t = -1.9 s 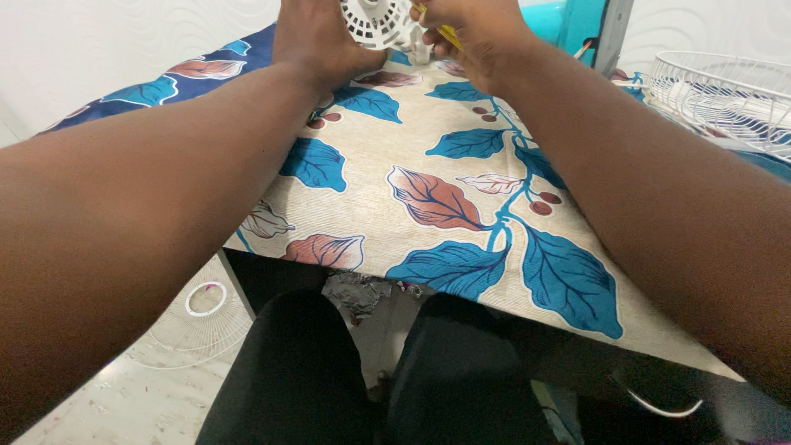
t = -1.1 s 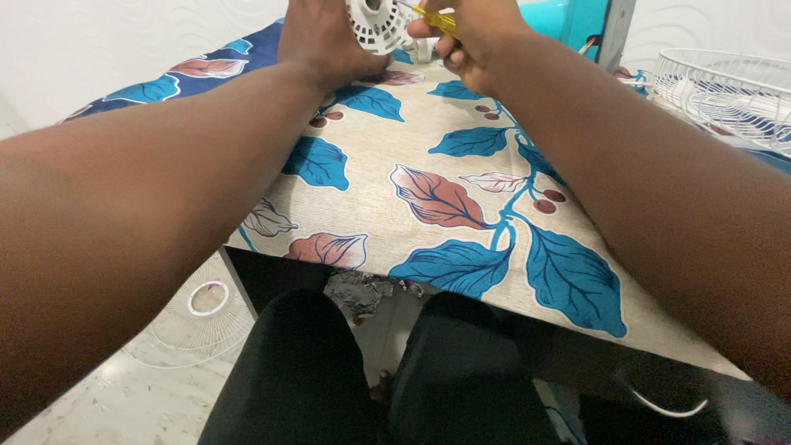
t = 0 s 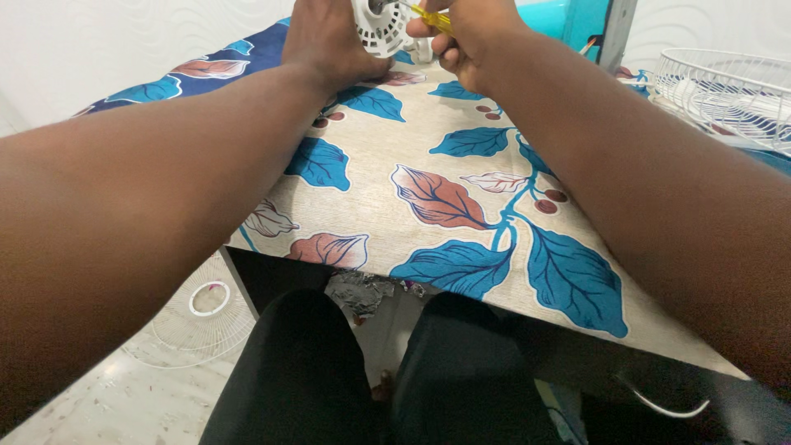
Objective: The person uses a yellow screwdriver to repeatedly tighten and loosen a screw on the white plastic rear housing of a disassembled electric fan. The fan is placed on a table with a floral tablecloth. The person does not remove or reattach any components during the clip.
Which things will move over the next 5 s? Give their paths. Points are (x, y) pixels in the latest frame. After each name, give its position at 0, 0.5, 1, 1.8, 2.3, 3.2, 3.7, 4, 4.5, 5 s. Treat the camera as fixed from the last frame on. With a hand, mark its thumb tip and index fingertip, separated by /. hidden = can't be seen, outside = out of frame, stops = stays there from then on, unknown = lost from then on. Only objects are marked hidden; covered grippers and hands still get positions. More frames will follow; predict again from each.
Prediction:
yellow screwdriver: (434, 20) hidden hidden (428, 8) (423, 6) (414, 4) (426, 0) stops
left hand: (389, 66)/outside (403, 79)/outside (406, 79)/outside (388, 71)/(364, 1) stops
right hand: (431, 7)/(429, 12) (428, 25)/(431, 36) (431, 27)/(429, 14) (425, 19)/(437, 12) unknown

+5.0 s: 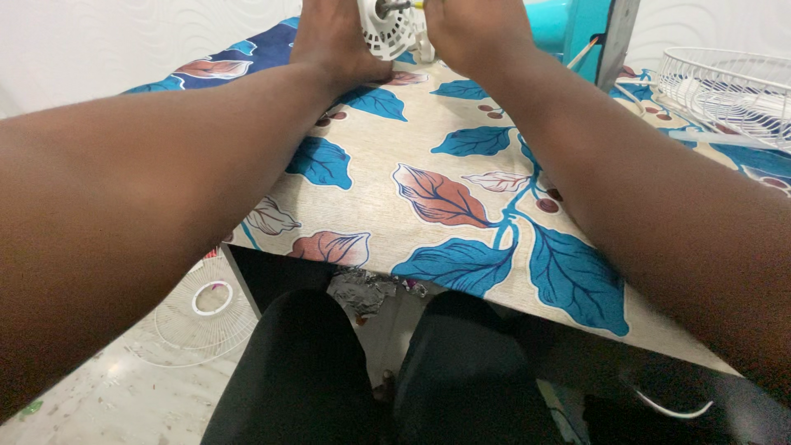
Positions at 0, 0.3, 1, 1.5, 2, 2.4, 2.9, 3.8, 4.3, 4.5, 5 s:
yellow screwdriver: (427, 3) (426, 3) (425, 3) (415, 4) (425, 5) (432, 6) (430, 13) (428, 15) (422, 49) (425, 38) (435, 19)

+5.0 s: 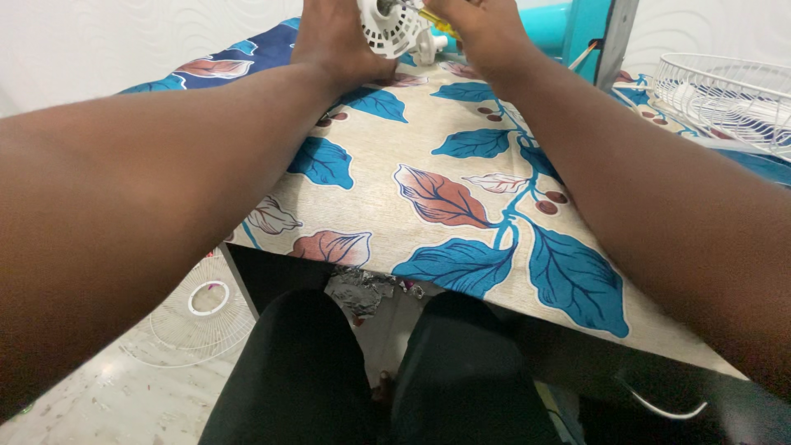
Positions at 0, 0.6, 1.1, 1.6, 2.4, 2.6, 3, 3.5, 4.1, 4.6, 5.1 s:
yellow screwdriver: (436, 21) (436, 4) (441, 32) (441, 27) (430, 11) (443, 12) (442, 7) (434, 8) (436, 13) (438, 13) (440, 35)
left hand: (390, 67)/outside (389, 64)/outside (391, 66)/outside (391, 67)/outside (395, 67)/outside (399, 75)/outside (403, 79)/outside (410, 82)/outside (407, 80)/outside stops
right hand: (437, 16)/(432, 15) (438, 19)/(432, 36) (443, 3)/(424, 55) (442, 2)/(424, 49) (419, 26)/(433, 34) (417, 22)/(428, 14) (419, 28)/(428, 11) (415, 37)/(434, 11) (419, 35)/(430, 11) (419, 35)/(431, 5) (423, 70)/(424, 58)

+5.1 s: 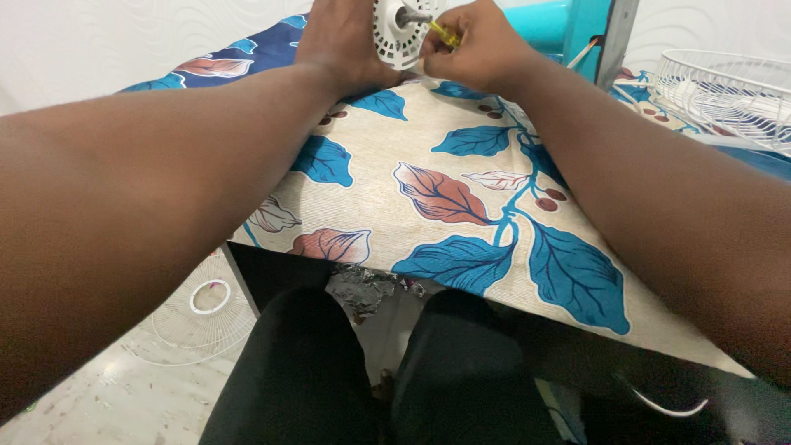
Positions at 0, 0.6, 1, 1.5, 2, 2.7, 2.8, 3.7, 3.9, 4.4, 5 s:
yellow screwdriver: (444, 33) (448, 41) (431, 50) (420, 40) (412, 40) (414, 35) (414, 33) (404, 34) (408, 32) (412, 35) (416, 38)
teal fan body with white motor housing: (400, 31) (390, 20) (383, 17) (389, 19) stops
left hand: (408, 76)/outside (398, 54)/outside (386, 54)/outside (389, 62)/outside stops
right hand: (427, 68)/(428, 57) (441, 43)/(433, 57) (420, 44)/(415, 43) (426, 44)/(421, 38) (419, 41)/(433, 51) (424, 23)/(431, 20) (421, 21)/(427, 12) (409, 37)/(426, 41) (407, 38)/(419, 31) (410, 22)/(428, 10) (416, 29)/(430, 62)

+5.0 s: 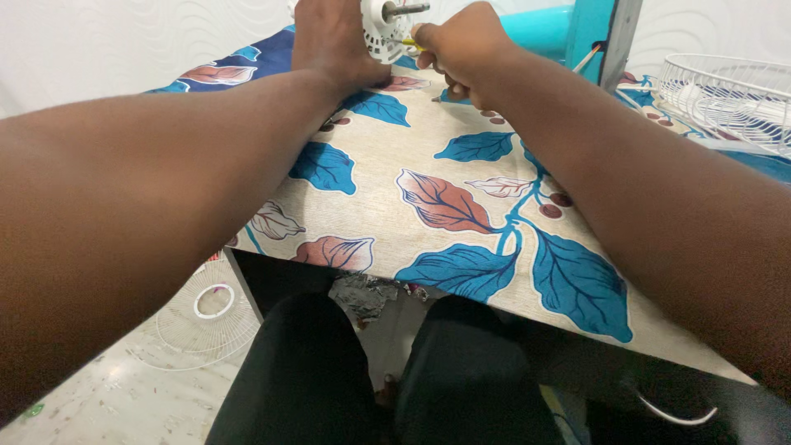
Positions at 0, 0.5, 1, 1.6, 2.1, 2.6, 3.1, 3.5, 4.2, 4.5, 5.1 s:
right hand: (412, 35)/(427, 67) (405, 43)/(427, 39) (405, 29)/(431, 41) (408, 34)/(423, 33) (415, 26)/(428, 23) (415, 35)/(437, 43) (408, 47)/(427, 22) (414, 55)/(433, 38) (415, 47)/(427, 25) (415, 61)/(425, 23) (419, 53)/(418, 53)

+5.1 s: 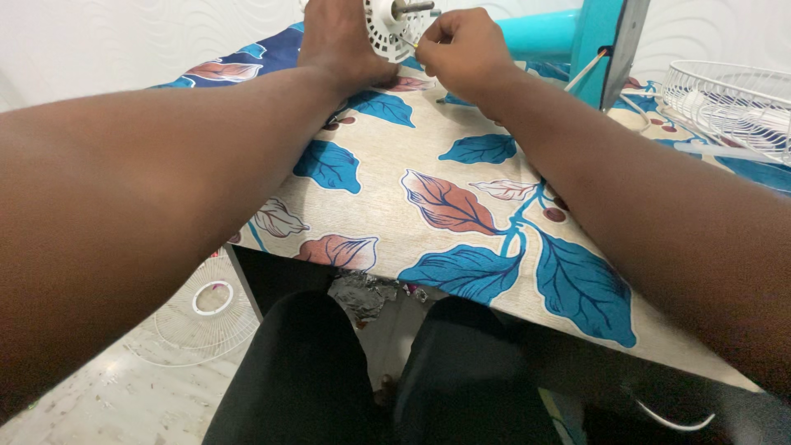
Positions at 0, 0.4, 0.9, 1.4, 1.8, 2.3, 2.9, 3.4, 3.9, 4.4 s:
yellow screwdriver: (414, 47) (409, 47) (410, 48) (416, 51) (418, 51) (417, 44) (434, 32) stops
left hand: (392, 68)/outside (394, 69)/outside (395, 77)/(372, 2) (394, 75)/(372, 5) (392, 72)/(370, 3) (393, 71)/(372, 1) (405, 78)/outside stops
right hand: (425, 54)/(424, 54) (423, 49)/(424, 51) (425, 50)/(428, 51) (423, 46)/(434, 42) (425, 59)/(435, 49) (415, 55)/(426, 39) (403, 51)/(423, 55) (404, 53)/(416, 46) (402, 53)/(410, 44) (402, 51)/(419, 45)

